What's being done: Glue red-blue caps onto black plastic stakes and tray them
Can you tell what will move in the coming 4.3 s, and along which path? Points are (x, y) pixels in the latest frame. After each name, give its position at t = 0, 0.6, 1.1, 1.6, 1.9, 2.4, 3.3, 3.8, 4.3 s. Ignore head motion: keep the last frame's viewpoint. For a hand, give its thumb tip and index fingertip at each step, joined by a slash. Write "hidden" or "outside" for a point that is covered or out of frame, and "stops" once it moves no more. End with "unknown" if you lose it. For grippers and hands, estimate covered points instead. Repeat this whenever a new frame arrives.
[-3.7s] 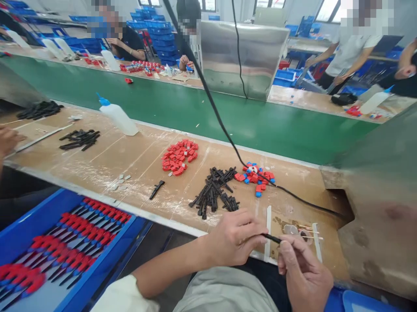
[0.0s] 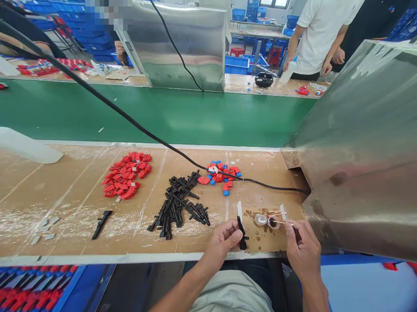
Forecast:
black plastic stake: (241, 233) (248, 226) (253, 226) (257, 229) (256, 229) (249, 226) (248, 239) (247, 250) (239, 240)
thin glue swab: (282, 223) (286, 227) (288, 225) (290, 238) (281, 244) (269, 246) (265, 257) (255, 263) (257, 263)
left hand: (243, 231)/(244, 235) (250, 224)/(252, 228) (256, 224)/(254, 227) (260, 226)/(259, 229) (258, 227)/(258, 231) (251, 223)/(252, 228) (253, 238)/(249, 243) (253, 254)/(247, 257) (239, 241)/(241, 242)
right hand: (288, 224)/(283, 224) (290, 229)/(286, 230) (298, 223)/(293, 230) (299, 236)/(294, 243) (288, 247)/(283, 247) (276, 253)/(270, 248) (275, 259)/(265, 257) (264, 262)/(255, 265) (269, 268)/(258, 266)

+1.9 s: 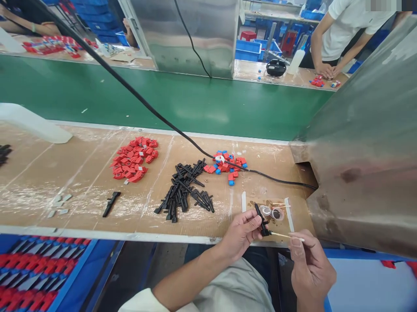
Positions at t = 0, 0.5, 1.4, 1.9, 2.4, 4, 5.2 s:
black plastic stake: (261, 220) (255, 217) (254, 229) (252, 239) (245, 229) (238, 223) (202, 213)
thin glue swab: (285, 236) (273, 237) (268, 247) (258, 253) (259, 253) hidden (280, 212)
left hand: (265, 218)/(263, 222) (258, 214)/(257, 219) (260, 228)/(254, 233) (259, 243)/(251, 245) (246, 230)/(246, 231) (238, 225)/(239, 224) (198, 211)/(205, 216)
right hand: (294, 240)/(287, 239) (280, 244)/(275, 239) (279, 249)/(270, 247) (269, 251)/(260, 253) (273, 257)/(263, 255) unknown

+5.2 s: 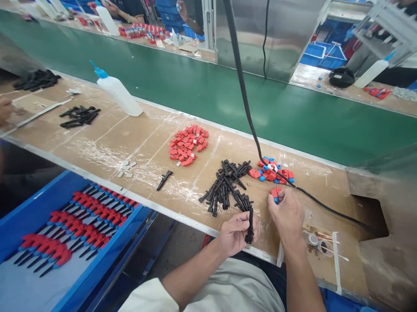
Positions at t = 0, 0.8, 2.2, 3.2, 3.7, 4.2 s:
black plastic stake: (250, 225) (260, 226) (267, 231) (271, 233) (272, 234) (267, 227)
red and blue plastic cap: (277, 194) (301, 233) (312, 258) (282, 252) (280, 251) (275, 246)
left hand: (249, 223)/(250, 229) (264, 225)/(260, 228) (272, 230)/(265, 234) (278, 233)/(266, 239) (279, 235)/(265, 237) (273, 231)/(264, 234)
right hand: (272, 197)/(276, 198) (303, 231)/(290, 228) (310, 261)/(300, 246) (283, 254)/(280, 235) (280, 254)/(280, 237) (275, 251)/(275, 232)

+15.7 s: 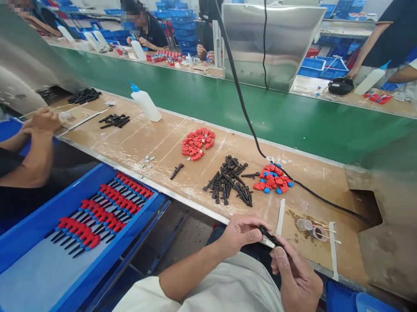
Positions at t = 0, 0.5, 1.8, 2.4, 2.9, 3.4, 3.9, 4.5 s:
thin glue swab: (330, 238) (330, 238) (331, 238) (353, 252) (347, 249) (367, 259) (328, 259) (316, 252)
black plastic stake: (270, 237) (273, 257) (277, 228) (279, 232) (286, 233) (297, 233) (300, 234) (294, 229)
left hand: (264, 236)/(271, 235) (274, 252)/(271, 264) (282, 227)/(278, 231) (285, 237)/(279, 233) (294, 233)/(285, 233) (303, 233)/(295, 235) (306, 233)/(298, 238) (300, 226)/(293, 232)
right hand: (276, 250)/(272, 238) (281, 252)/(274, 250) (338, 245)/(332, 246) (349, 259)/(334, 248) (353, 255)/(343, 259) (373, 263)/(358, 272) (339, 272)/(333, 270) (327, 273)/(321, 270)

